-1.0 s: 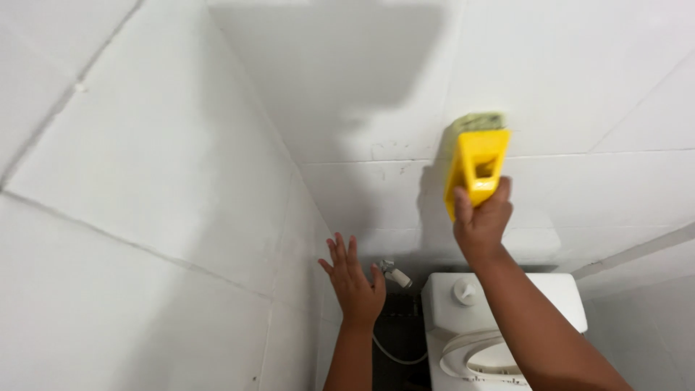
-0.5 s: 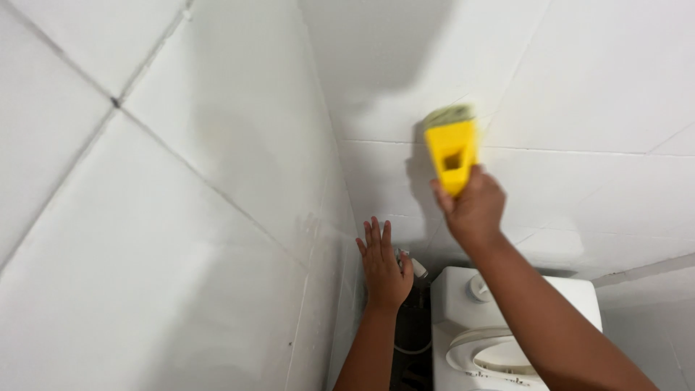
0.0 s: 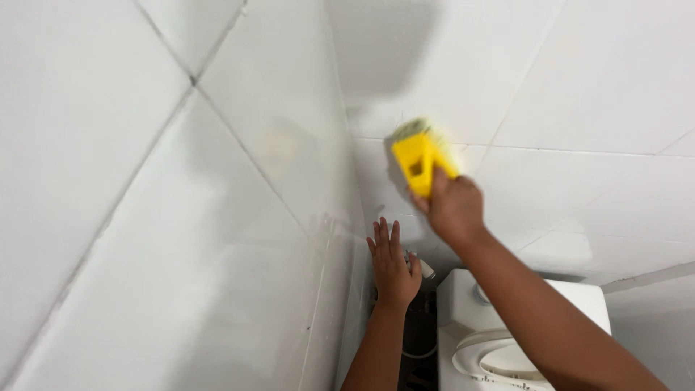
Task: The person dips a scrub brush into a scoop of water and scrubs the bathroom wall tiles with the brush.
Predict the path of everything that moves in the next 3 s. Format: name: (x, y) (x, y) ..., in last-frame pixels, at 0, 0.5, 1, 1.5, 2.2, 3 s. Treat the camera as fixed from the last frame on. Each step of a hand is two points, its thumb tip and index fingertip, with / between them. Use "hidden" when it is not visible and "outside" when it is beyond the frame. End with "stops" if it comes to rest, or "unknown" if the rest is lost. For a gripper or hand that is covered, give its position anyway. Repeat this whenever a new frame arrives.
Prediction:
yellow scrub brush: (421, 157) (438, 183) (470, 218) (456, 240) (532, 285) (506, 272)
left hand: (409, 252)/(393, 222) (405, 247)/(403, 239) (416, 282)/(424, 264) (419, 284)/(425, 262) (436, 253)/(433, 230) (429, 211)/(448, 198)
right hand: (412, 189)/(437, 169) (432, 212)/(453, 199) (457, 242)/(478, 233) (452, 267)/(463, 250) (527, 290)/(534, 270) (520, 264)/(505, 264)

